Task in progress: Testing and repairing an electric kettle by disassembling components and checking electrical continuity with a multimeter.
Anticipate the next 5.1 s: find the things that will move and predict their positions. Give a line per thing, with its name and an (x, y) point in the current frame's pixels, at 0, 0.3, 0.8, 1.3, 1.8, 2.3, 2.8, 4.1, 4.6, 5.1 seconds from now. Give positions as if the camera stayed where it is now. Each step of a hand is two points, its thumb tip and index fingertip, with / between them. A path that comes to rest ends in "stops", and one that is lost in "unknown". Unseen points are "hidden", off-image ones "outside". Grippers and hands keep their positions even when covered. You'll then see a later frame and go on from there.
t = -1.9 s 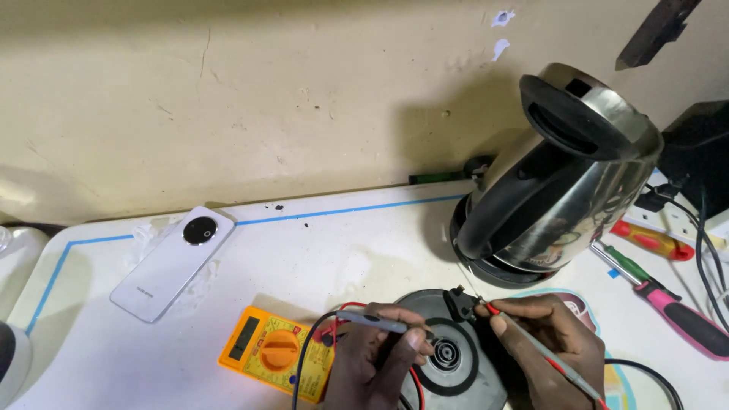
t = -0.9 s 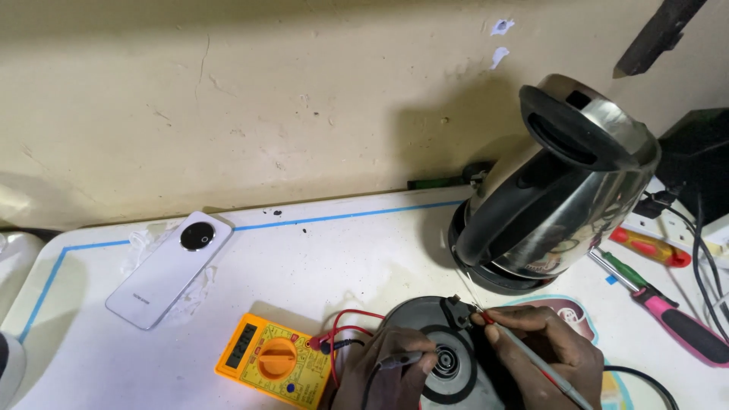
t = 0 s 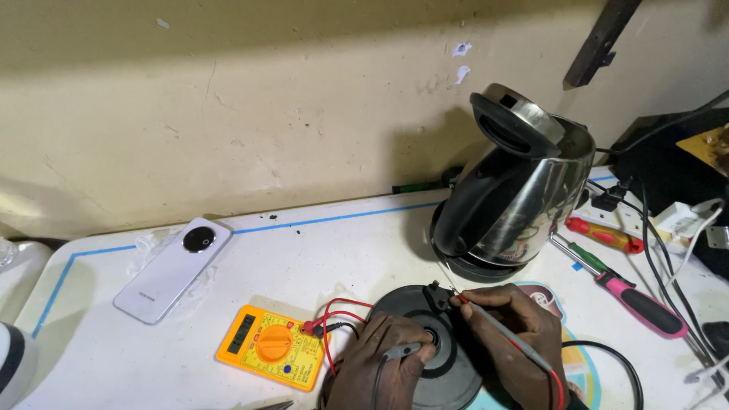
grey multimeter probe with black lead: (406, 350) (409, 350) (404, 346) (403, 347) (402, 345) (401, 344) (401, 343) (398, 313) (408, 316) (410, 319)
grey multimeter probe with red lead: (506, 333) (506, 332) (506, 341) (500, 348) stops
left hand: (430, 347)/(427, 339) (430, 344)/(431, 339) (429, 344)/(428, 339) (427, 344)/(427, 341) (427, 342)/(427, 340) (429, 339)/(429, 341) (431, 341)/(429, 340) (421, 324)/(432, 303) (432, 327)/(434, 308) (435, 333)/(438, 301)
right hand: (465, 306)/(464, 299) (465, 307)/(466, 297) (463, 314)/(461, 301) (458, 323)/(456, 315) (464, 312)/(462, 302) (464, 314)/(462, 303) (464, 313)/(460, 305) (466, 316)/(464, 305) stops

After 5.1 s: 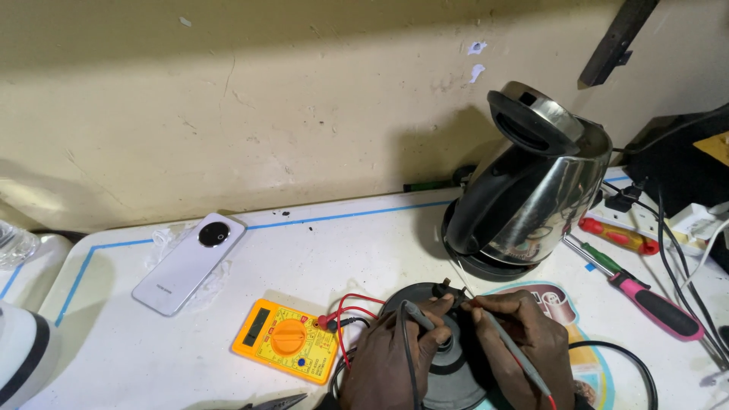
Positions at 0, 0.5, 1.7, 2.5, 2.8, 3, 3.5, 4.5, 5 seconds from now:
grey multimeter probe with red lead: (510, 345) (505, 348) (506, 354) (504, 351) (505, 352) (508, 355) (507, 358) (503, 365) (500, 366)
left hand: (445, 330)/(447, 299) (446, 326)/(445, 302) (449, 333)/(441, 298) (435, 323)/(431, 320) (434, 331)/(444, 326) (435, 333)/(445, 328) (432, 327)/(431, 326) (430, 324)/(424, 319) (432, 323)/(428, 316)
right hand: (479, 312)/(478, 304) (475, 316)/(474, 304) (469, 323)/(467, 313) (470, 322)/(464, 313) (469, 323)/(466, 312) (470, 323)/(468, 313) (468, 324)/(464, 316) (463, 326)/(461, 317) (462, 330)/(461, 321)

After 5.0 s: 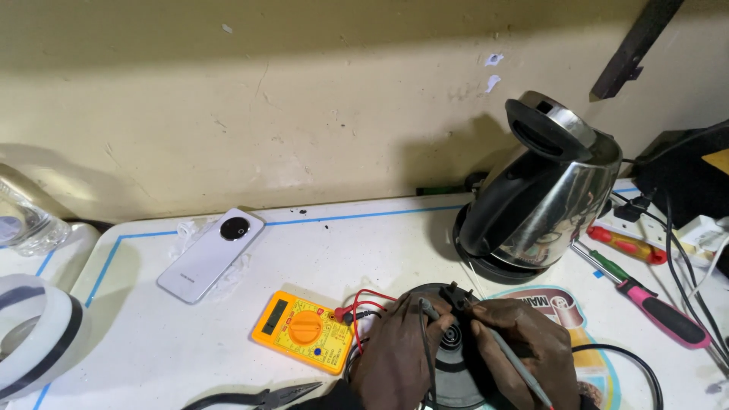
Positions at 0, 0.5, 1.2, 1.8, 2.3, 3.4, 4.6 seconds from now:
grey multimeter probe with red lead: (513, 359) (512, 366) (510, 362) (521, 354) (525, 352) (525, 342) (529, 344)
left hand: (446, 318)/(441, 312) (446, 325)/(455, 303) (454, 315)/(463, 300) (452, 324)/(463, 300) (453, 317)/(463, 303) (451, 321)/(462, 306) (441, 333)/(458, 317)
right hand: (475, 324)/(475, 316) (473, 327)/(475, 317) (471, 327)/(475, 322) (481, 323)/(484, 319) (481, 323)/(484, 323) (486, 313)/(486, 305) (487, 312)/(488, 304)

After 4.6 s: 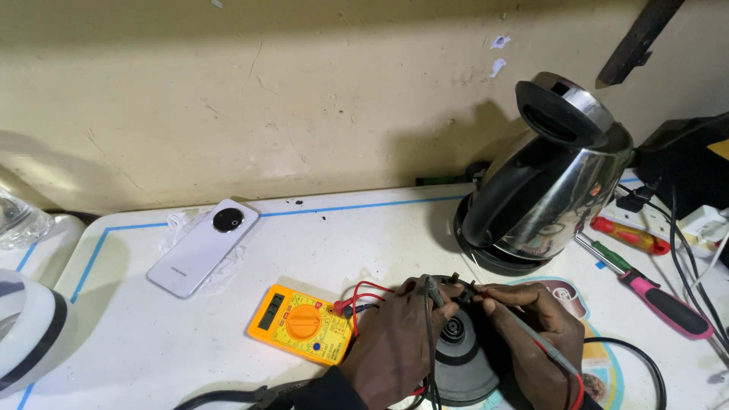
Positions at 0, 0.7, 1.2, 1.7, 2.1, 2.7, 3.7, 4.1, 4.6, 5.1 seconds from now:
grey multimeter probe with black lead: (435, 294) (434, 294) (433, 293) (432, 294) (427, 293) (433, 308) (450, 312) (448, 309) (445, 306) (414, 303)
black power plug of the kettle base: (461, 289) (463, 289) (461, 290) (461, 289) (460, 290) (457, 287) (456, 287) (455, 287) (457, 288) (493, 277)
left hand: (441, 323)/(458, 307) (447, 317)/(462, 297) (450, 306)/(460, 294) (450, 319)/(465, 295) (450, 305)/(459, 292) (458, 319)/(456, 312) (462, 329)/(463, 318) (465, 323)/(460, 321) (461, 322)/(453, 323) (441, 305)/(446, 303)
right hand: (488, 301)/(489, 293) (489, 301)/(488, 294) (488, 301)/(489, 297) (483, 314)/(484, 309) (482, 311)/(483, 309) (483, 311)/(483, 307) (481, 309)/(480, 305) (482, 312)/(480, 309) (480, 309)/(481, 308) (501, 303)/(503, 305)

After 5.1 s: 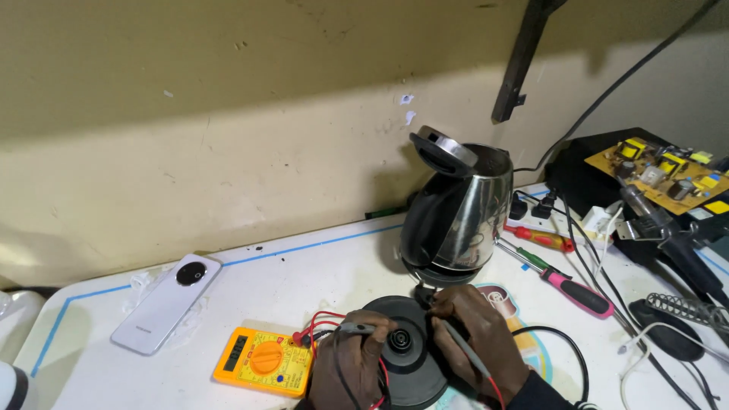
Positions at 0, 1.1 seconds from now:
grey multimeter probe with black lead: (359, 328) (340, 198)
grey multimeter probe with red lead: (462, 344) (492, 341)
steel electric kettle with black handle: (464, 214) (448, 185)
black power plug of the kettle base: (426, 296) (455, 299)
left hand: (379, 326)/(388, 324) (400, 183)/(363, 208)
right hand: (434, 317)/(438, 319) (465, 327)/(472, 327)

